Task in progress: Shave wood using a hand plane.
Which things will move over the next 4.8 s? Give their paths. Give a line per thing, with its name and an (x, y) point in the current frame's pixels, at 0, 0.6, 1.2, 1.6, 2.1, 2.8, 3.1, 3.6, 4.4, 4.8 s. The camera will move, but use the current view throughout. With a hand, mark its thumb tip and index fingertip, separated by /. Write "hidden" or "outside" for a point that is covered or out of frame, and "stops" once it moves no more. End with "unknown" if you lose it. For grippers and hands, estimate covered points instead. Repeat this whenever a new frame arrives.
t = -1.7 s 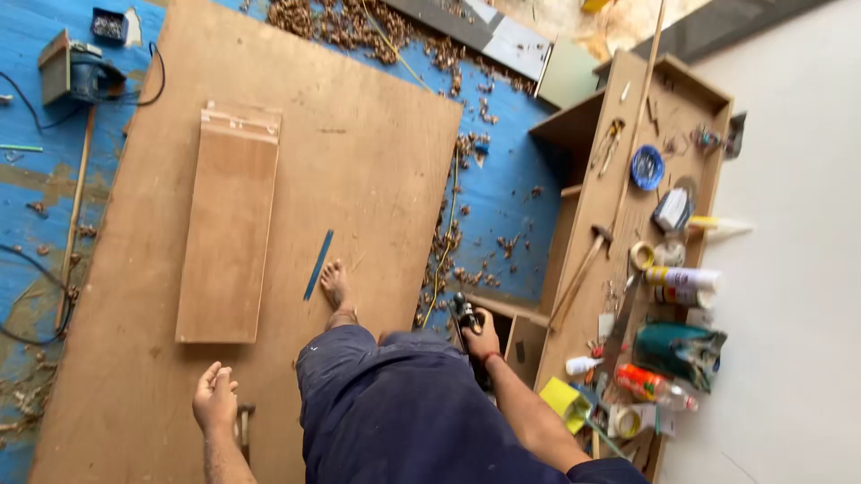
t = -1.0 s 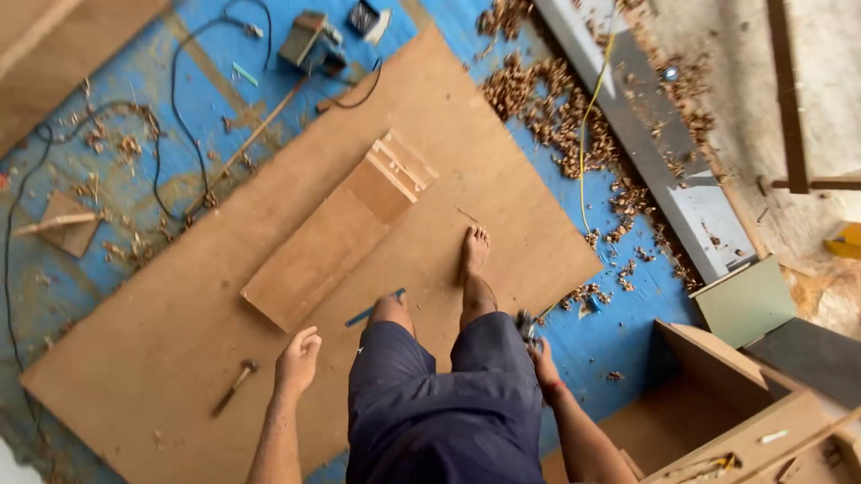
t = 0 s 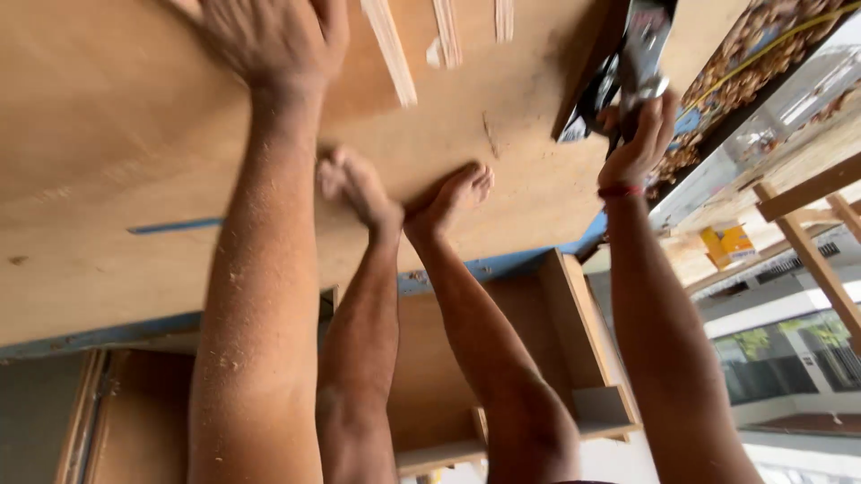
black metal hand plane: (632, 65) (509, 130) (514, 162) (517, 175) (522, 174) (524, 162) stops
long plywood board with seam: outside (65, 417) (162, 443) (165, 421) outside stops
long plywood board with tape scraps: (428, 38) (428, 38) (307, 89) (301, 128) (124, 196) stops
right hand: (651, 103)/(634, 94) (541, 182)/(532, 181) (543, 191)/(528, 193) (546, 191)/(531, 191) (549, 191)/(534, 190) (548, 185)/(537, 183) (547, 184)/(536, 182) stops

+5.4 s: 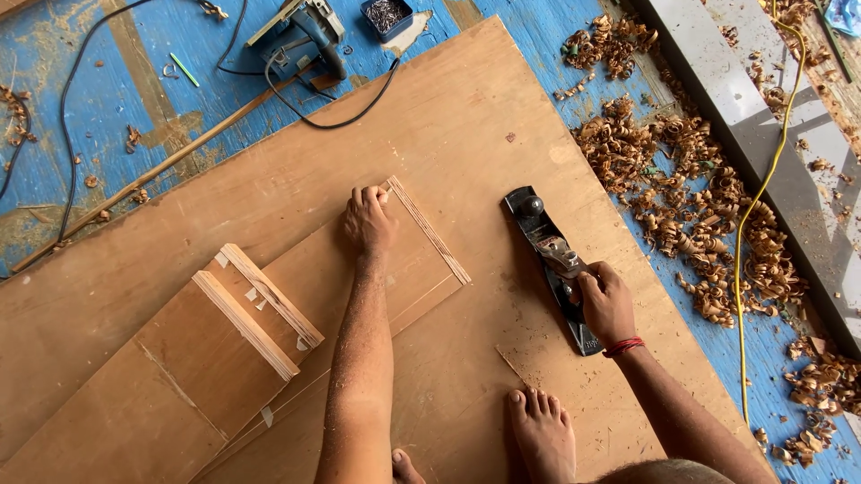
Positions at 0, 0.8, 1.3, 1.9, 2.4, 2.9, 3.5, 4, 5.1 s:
black metal hand plane: (556, 263) (558, 273) (558, 275) (555, 281) (527, 306) (510, 352) (412, 241) (454, 295) (365, 190)
left hand: (383, 196)/(378, 195) (386, 203)/(382, 203) (392, 200)/(388, 201) (369, 249)/(360, 245) (351, 241)/(332, 224) (349, 246)/(325, 230) (345, 250)/(329, 240) stops
right hand: (585, 273)/(579, 280) (586, 278)/(580, 285) (587, 280)/(582, 288) (565, 324)/(576, 290) (548, 328)/(556, 290) (537, 406)/(542, 355) (434, 277)/(436, 242) (478, 334)/(483, 298) (379, 217)/(384, 187)

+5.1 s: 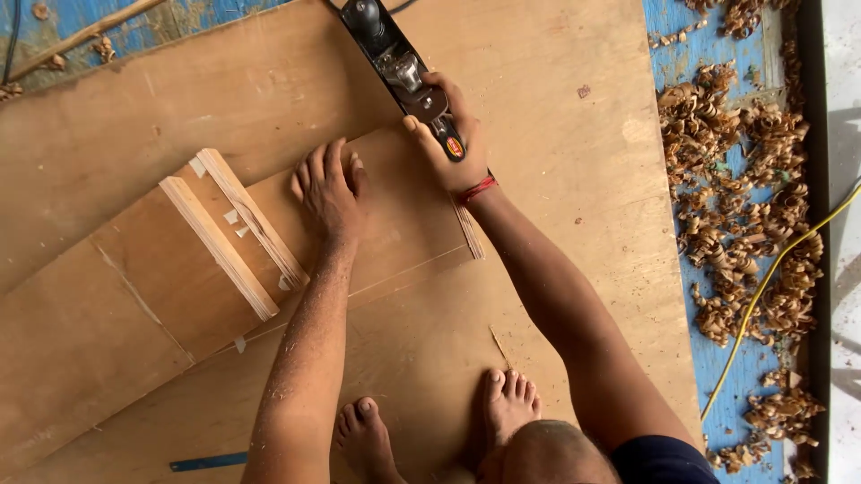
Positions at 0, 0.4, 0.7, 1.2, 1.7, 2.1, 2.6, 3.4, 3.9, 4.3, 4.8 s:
black metal hand plane: (404, 78) (501, 282) (479, 239) (449, 171) (489, 236) (406, 78) (518, 300) (402, 71) (489, 232) (548, 332) (541, 328)
left hand: (356, 159)/(338, 135) (361, 159)/(343, 133) (358, 156)/(338, 129) (359, 152)/(343, 128) (359, 149)/(341, 124) (357, 153)/(340, 129) (357, 146)/(342, 124) (353, 147)/(335, 124) (353, 140)/(336, 117) (355, 143)/(338, 118) (366, 145)/(335, 107)
right hand: (413, 126)/(431, 81) (517, 339)/(530, 295) (493, 289)/(509, 249) (467, 225)/(480, 181) (508, 290)/(525, 249) (422, 132)/(437, 83) (537, 360)/(551, 313) (419, 118)/(432, 73) (512, 289)/(522, 243) (571, 394)/(585, 345) (558, 390)/(575, 344)

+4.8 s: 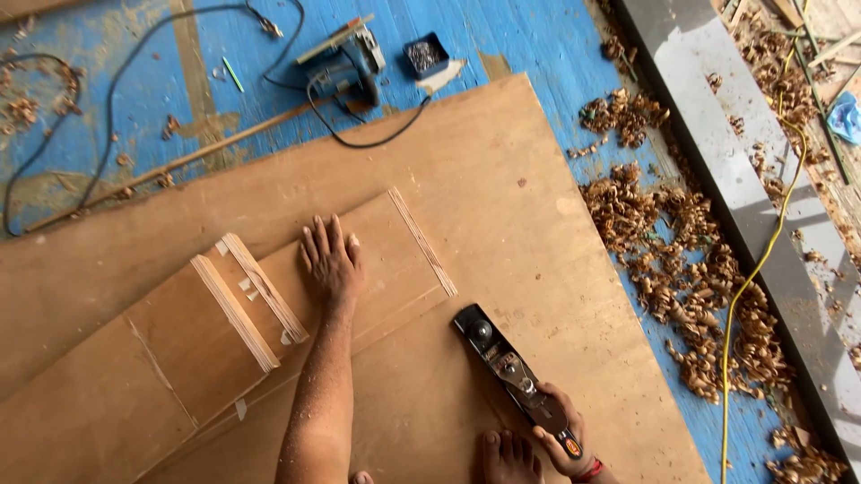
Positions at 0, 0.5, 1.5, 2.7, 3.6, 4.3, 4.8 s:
black metal hand plane: (510, 372) (509, 363) (503, 362) (393, 189) (401, 212) (465, 303) (403, 215)
left hand: (354, 238)/(332, 215) (366, 251)/(345, 223) (356, 257)/(350, 232) (362, 263)/(348, 238) (344, 238)/(326, 216) (347, 241)/(328, 220) (348, 244)/(330, 223)
right hand: (535, 428)/(543, 384) (537, 420)/(544, 372) (517, 401)/(528, 373) (397, 213)/(414, 199) (416, 235)/(428, 225) (482, 337)/(493, 310) (417, 237)/(426, 223)

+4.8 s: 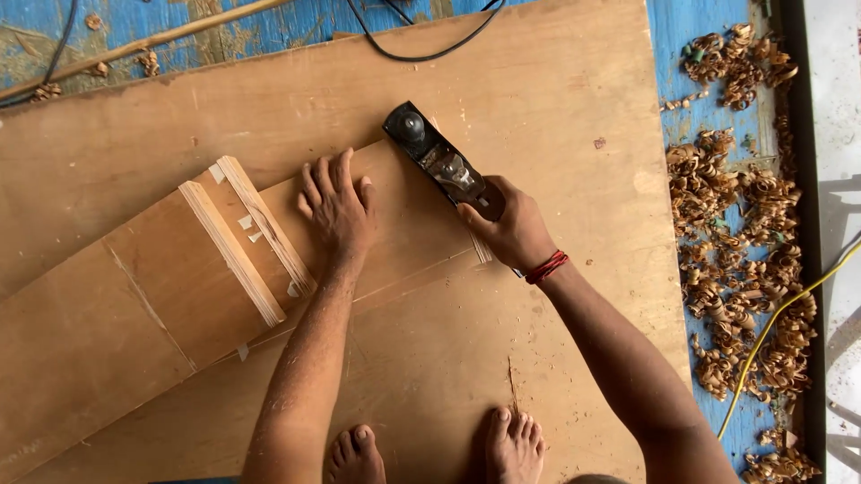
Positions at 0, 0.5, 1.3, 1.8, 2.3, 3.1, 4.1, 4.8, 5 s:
black metal hand plane: (449, 172) (453, 187) (463, 220) (484, 232) (503, 262) (454, 190) (473, 196) (418, 135) (499, 254)
left hand: (364, 182)/(344, 149) (386, 195)/(356, 160) (414, 216)/(408, 185) (461, 194)/(455, 199) (477, 222)/(472, 229) (435, 158)/(442, 156) (443, 155)/(447, 161) (391, 86)/(397, 93) (472, 209)/(463, 220)
right hand: (464, 211)/(478, 188) (467, 226)/(480, 198) (482, 249)/(491, 219) (493, 276)/(508, 238) (524, 309)/(533, 270) (480, 229)/(491, 201) (493, 235)/(501, 203) (427, 162)/(440, 140) (519, 302)/(525, 265)

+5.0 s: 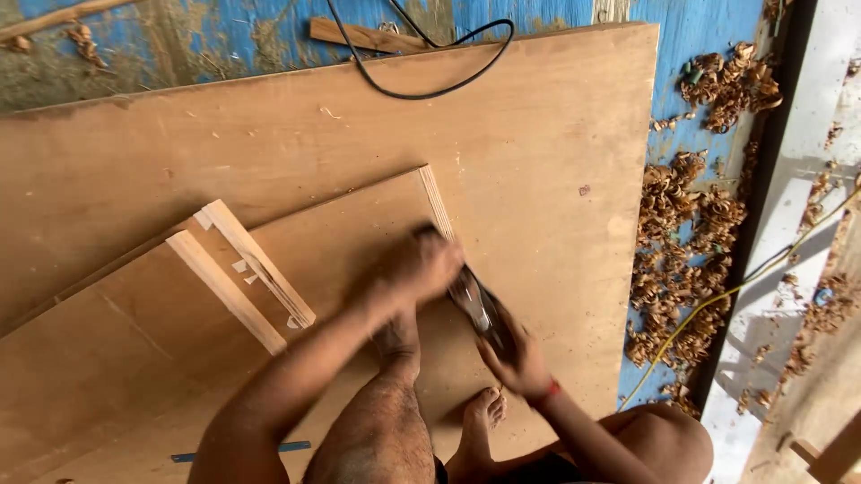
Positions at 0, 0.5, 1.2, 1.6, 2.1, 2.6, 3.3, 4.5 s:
black metal hand plane: (474, 298) (420, 207) (486, 316) (477, 296) (451, 206) (474, 304) (406, 184) (456, 263)
left hand: (458, 255)/(447, 259) (397, 154)/(403, 152) (471, 278)/(475, 271) (454, 249)/(459, 247) (428, 147)/(435, 152) (452, 253)/(457, 256) (383, 123)/(388, 127) (437, 196)/(442, 196)
right hand: (482, 344)/(493, 307) (435, 249)/(447, 214) (497, 365)/(510, 327) (490, 338)/(502, 301) (462, 251)/(475, 218) (483, 345)/(495, 305) (421, 230)/(433, 196) (457, 298)/(471, 265)

